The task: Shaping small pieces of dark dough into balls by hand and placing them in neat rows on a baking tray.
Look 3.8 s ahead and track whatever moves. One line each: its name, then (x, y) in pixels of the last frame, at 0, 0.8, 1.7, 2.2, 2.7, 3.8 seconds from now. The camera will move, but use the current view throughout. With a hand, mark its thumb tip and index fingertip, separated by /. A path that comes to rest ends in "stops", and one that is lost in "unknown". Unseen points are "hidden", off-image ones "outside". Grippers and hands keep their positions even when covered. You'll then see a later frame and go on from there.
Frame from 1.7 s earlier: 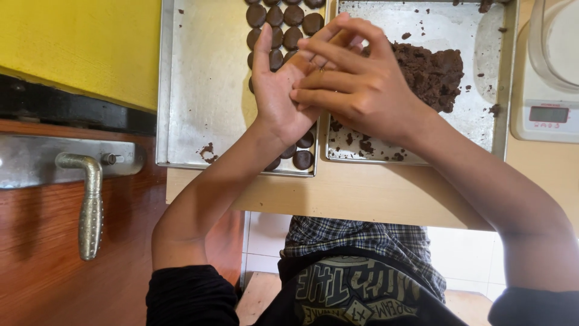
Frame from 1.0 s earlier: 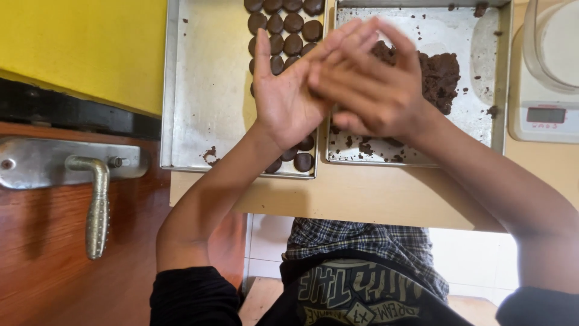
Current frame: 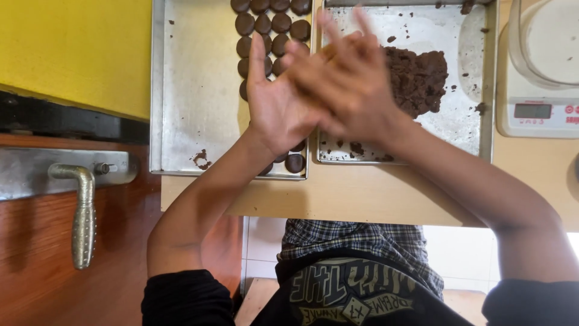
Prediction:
left hand: (255, 34)/(345, 35) (241, 30)/(349, 23) (243, 37)/(326, 14) (252, 111)/(253, 24) (245, 31)/(329, 14) (234, 36)/(317, 14)
right hand: (311, 122)/(284, 56) (339, 145)/(304, 104) (290, 151)/(259, 60) (248, 124)/(244, 31) (298, 81)/(252, 13) (297, 91)/(284, 78)

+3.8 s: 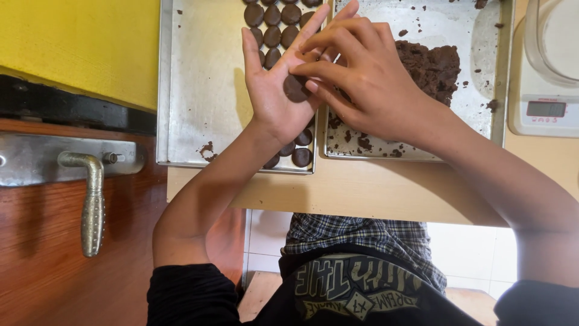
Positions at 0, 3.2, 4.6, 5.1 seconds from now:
small dark dough piece: (296, 88) outside outside outside
left hand: (244, 26)/(330, 5) (343, 105)/(375, 105) (309, 56)/(308, 84) (303, 45)/(306, 76)
right hand: (308, 83)/(295, 70) outside/(233, 4) (424, 39)/(385, 18) (400, 75)/(385, 49)

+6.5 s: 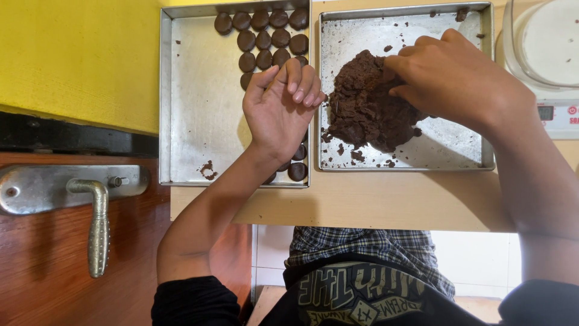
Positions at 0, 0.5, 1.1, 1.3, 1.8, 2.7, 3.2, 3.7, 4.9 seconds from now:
small dark dough piece: hidden hidden (345, 81) (303, 109) (289, 107) (289, 106) (289, 106) (288, 106) (294, 109)
left hand: (278, 70)/(287, 95) (276, 67)/(284, 94) (278, 64)/(310, 53) (276, 56)/(332, 55) (269, 58)/(307, 60) (275, 56)/(305, 61) (274, 56)/(305, 61) (275, 56)/(305, 60) (293, 59)/(316, 61)
right hand: (397, 94)/(407, 82) (402, 87)/(418, 87) (348, 93)/(347, 75) (309, 113)/(301, 104) (381, 63)/(363, 55) (379, 87)/(354, 90) (373, 106)/(357, 104) (381, 97)/(360, 102) (320, 88)/(304, 94)

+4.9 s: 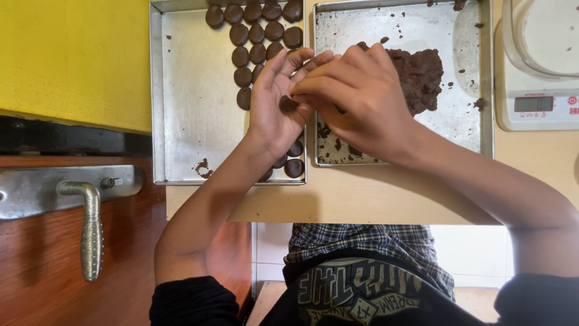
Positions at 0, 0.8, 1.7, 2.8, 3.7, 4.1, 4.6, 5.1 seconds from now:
left hand: (286, 52)/(309, 54) (272, 48)/(296, 51) (275, 50)/(310, 44) (261, 49)/(294, 49) (249, 54)/(299, 57) (260, 52)/(300, 56) (242, 52)/(285, 51) (243, 54)/(286, 54)
right hand: (314, 82)/(297, 89) (281, 113)/(282, 95) (275, 104)/(280, 87) (277, 129)/(279, 94) (280, 124)/(277, 95) (283, 121)/(279, 116) (394, 45)/(385, 30) (382, 59)/(380, 55)

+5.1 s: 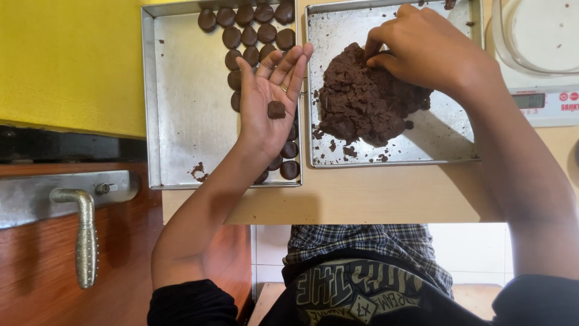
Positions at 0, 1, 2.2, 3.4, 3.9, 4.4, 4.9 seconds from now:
small dark dough piece: (276, 110) (280, 112) (273, 113) (281, 107) (277, 119) (283, 109) (290, 102)
left hand: (236, 59)/(279, 57) (243, 55)/(281, 58) (253, 54)/(286, 62) (248, 52)/(293, 54) (244, 56)/(296, 58) (257, 51)/(314, 55) (243, 47)/(329, 41)
right hand: (375, 61)/(373, 57) (311, 93)/(306, 77) (275, 123)/(268, 104) (286, 96)/(273, 80) (278, 121)/(271, 111) (275, 125)/(276, 102) (283, 133)/(276, 108)

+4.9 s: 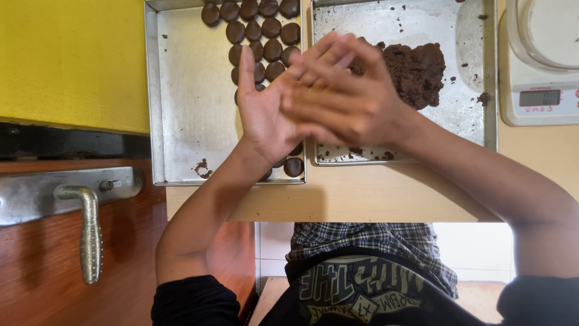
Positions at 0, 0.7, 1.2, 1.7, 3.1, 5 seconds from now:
small dark dough piece: (294, 99) (305, 89) hidden hidden (278, 95) (208, 19)
left hand: (246, 43)/(335, 36) (248, 49)/(332, 46) (237, 45)/(334, 38) (242, 46)/(336, 42) (231, 36)/(314, 21) (216, 56)/(269, 45)
right hand: (286, 131)/(279, 106) (302, 128)/(290, 73) (309, 162)/(281, 106) (288, 153)/(266, 98) (273, 47)/(252, 17) (210, 7)/(223, 33)

